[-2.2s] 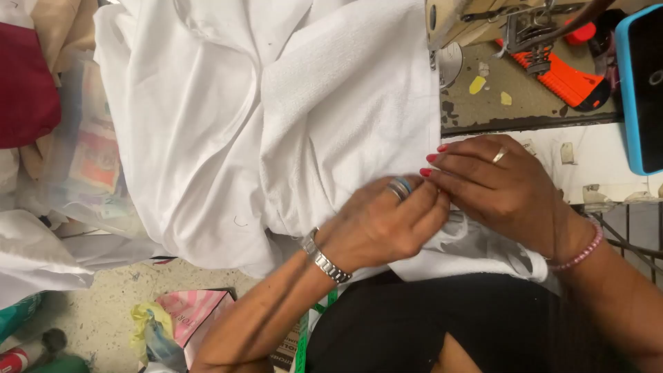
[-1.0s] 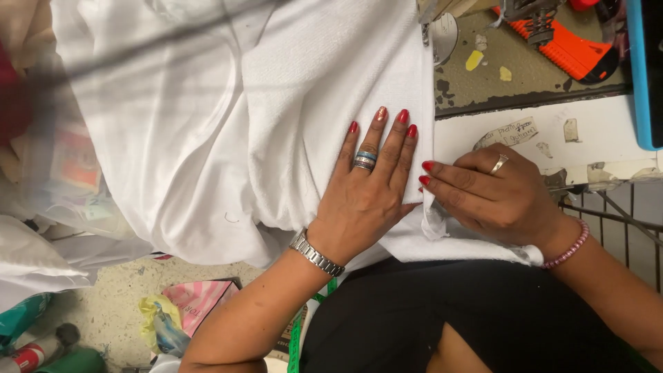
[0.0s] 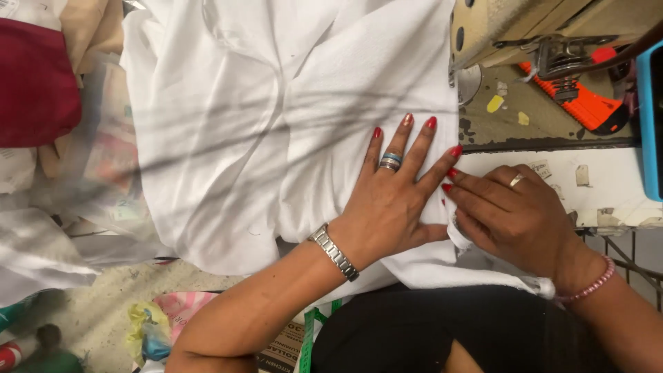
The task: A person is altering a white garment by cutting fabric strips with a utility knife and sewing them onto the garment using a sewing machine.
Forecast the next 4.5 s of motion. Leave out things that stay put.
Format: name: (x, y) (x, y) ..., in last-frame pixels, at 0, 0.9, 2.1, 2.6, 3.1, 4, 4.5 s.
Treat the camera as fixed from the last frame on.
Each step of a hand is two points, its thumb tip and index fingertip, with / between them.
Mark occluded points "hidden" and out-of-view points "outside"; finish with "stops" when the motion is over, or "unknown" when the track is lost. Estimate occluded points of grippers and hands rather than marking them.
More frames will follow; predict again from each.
white garment: (300, 145) (295, 144) (296, 162) (297, 164) (300, 147) (301, 148) (297, 141)
left hand: (452, 233)/(455, 151) (453, 193)/(454, 103) (440, 224)/(442, 218) (452, 244)/(454, 235) (465, 218)/(454, 173) (454, 227)/(450, 176) (443, 237)/(465, 184)
right hand: (456, 204)/(448, 190) (460, 170)/(448, 163) (507, 225)/(511, 217) (513, 214)/(492, 202) (498, 218)/(494, 219) (463, 229)/(464, 220) (460, 235)/(464, 223)

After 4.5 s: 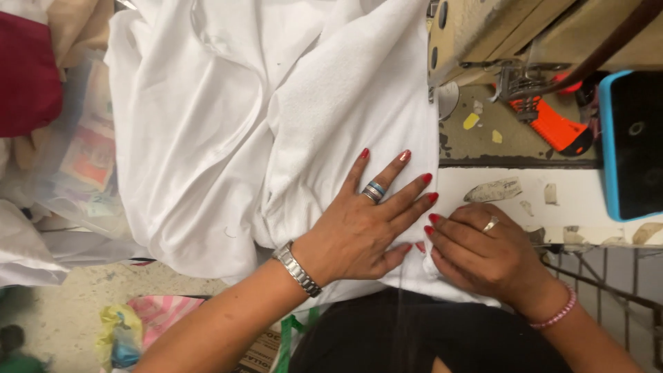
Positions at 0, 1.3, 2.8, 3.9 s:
white garment: (275, 145) (273, 136) (282, 181) (276, 154)
left hand: (412, 247)/(435, 197) (411, 179)/(429, 126) (396, 253)/(405, 239) (371, 203)/(340, 215)
right hand: (428, 246)/(432, 234) (424, 190)/(423, 170) (408, 283)/(416, 281) (482, 266)/(508, 291)

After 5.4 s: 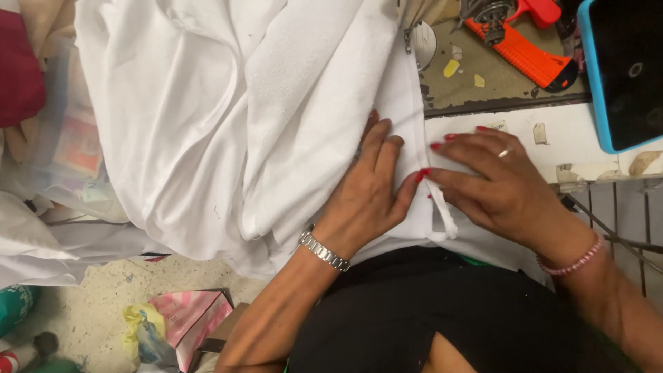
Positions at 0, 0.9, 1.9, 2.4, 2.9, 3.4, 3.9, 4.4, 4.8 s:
white garment: (259, 124) (258, 128) (251, 111) (254, 110) (252, 109) (244, 96) (239, 116) (237, 119) (243, 92)
left hand: (415, 173)/(400, 143) (423, 193)/(400, 138) (419, 192)/(414, 138) (417, 166)/(416, 106) (415, 136)/(411, 71) (364, 47)/outside (392, 36)/outside outside/(367, 10) outside
right hand: (439, 190)/(429, 173) (429, 190)/(419, 184) (420, 184)/(413, 174) (417, 160)/(410, 140) (432, 127)/(409, 111) (413, 106)/(404, 91) (401, 115)/(405, 90) (430, 171)/(427, 164) (435, 155)/(439, 152)

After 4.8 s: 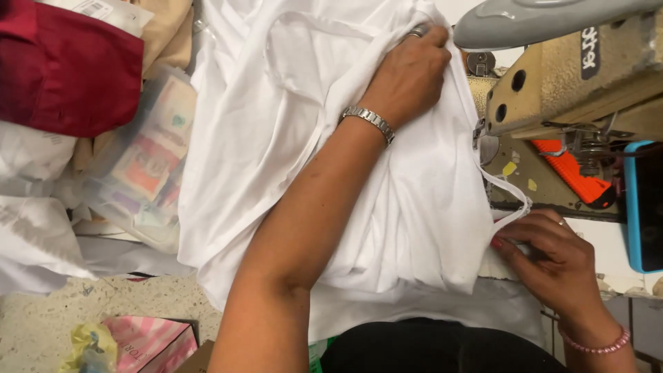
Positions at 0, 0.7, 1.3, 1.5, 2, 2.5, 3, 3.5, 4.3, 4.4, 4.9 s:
white garment: (316, 140) (325, 209) (345, 210) (344, 195) (371, 156) (350, 155) (347, 161) (338, 170) (323, 175) (322, 172) (322, 168)
orange utility knife: (576, 175) (576, 175) (576, 175) (576, 175) (576, 175) (595, 205) (617, 237) (662, 313) (564, 279) (563, 278) (556, 285)
left hand: (426, 59)/(433, 75) (444, 171)/(457, 140) (495, 229)/(496, 225) (490, 245)/(491, 214) (504, 227)/(504, 208) (501, 205)/(526, 216) (507, 211)/(526, 215) (515, 205)/(531, 197) (492, 211)/(528, 193) (490, 205)/(531, 191) (489, 209)/(529, 187)
right hand: (496, 240)/(501, 238) (530, 273)/(524, 276) (498, 356)/(486, 332) outside outside/(590, 369) (543, 170)/(561, 171) (614, 249)/(611, 217) (598, 304)/(632, 265) (521, 233)/(537, 232) (521, 232)/(540, 232) (523, 234)/(530, 236)

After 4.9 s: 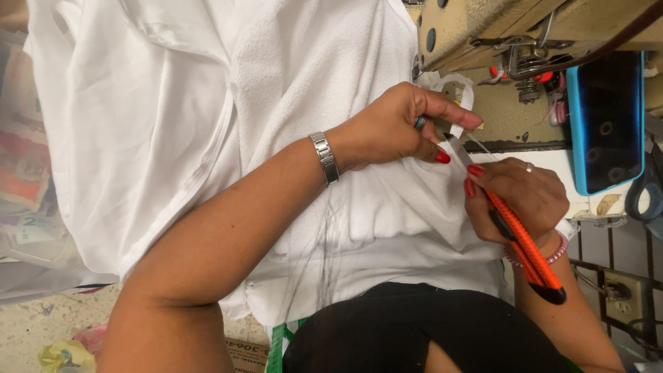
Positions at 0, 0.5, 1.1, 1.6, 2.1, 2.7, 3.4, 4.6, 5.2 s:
white garment: (249, 140) (247, 140) (247, 138) (246, 138) (250, 138) (271, 131) (263, 132) (257, 140) (259, 142)
orange utility knife: (512, 228) (505, 217) (507, 218) (515, 227) (588, 227) (584, 228) (554, 240) (568, 238) (564, 240)
left hand: (439, 159)/(477, 127) (427, 159)/(485, 121) (424, 159)/(488, 120) (428, 169)/(489, 110) (432, 165)/(467, 154) (476, 151)/(502, 164) (481, 168)/(516, 136) (466, 173)/(524, 130) (465, 176)/(530, 128)
right hand: (475, 180)/(482, 181) (465, 174)/(477, 171) (467, 175)/(478, 174) (477, 178)/(487, 181) (552, 202)/(557, 184) (580, 202)/(598, 172) (512, 183)/(520, 181) (510, 179)/(521, 180) (511, 184)/(516, 183)

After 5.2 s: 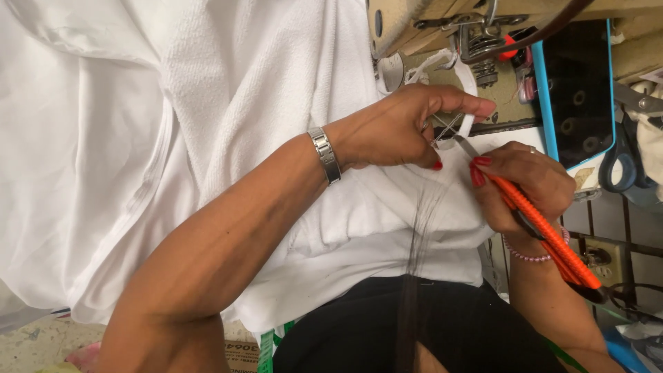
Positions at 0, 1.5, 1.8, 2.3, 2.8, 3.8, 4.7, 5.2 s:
white garment: (212, 150) (221, 149) (236, 149) (234, 142) (234, 145) (236, 145) (241, 146) (248, 142)
orange utility knife: (539, 223) (629, 200) (623, 226) (574, 231) (555, 222) (562, 228) (609, 233) (635, 218)
left hand: (434, 167)/(495, 112) (439, 175)/(468, 184) (483, 152)/(505, 151) (484, 167)/(507, 140) (479, 172)/(511, 141) (466, 178)/(519, 137) (464, 176)/(517, 133) (489, 161)/(506, 154)
right hand: (482, 170)/(486, 170) (573, 167)/(581, 158) (573, 171)/(586, 163) (516, 181)/(529, 174) (496, 175)/(505, 174) (494, 180)/(504, 178) (523, 189)/(531, 184) (580, 184)/(589, 179)

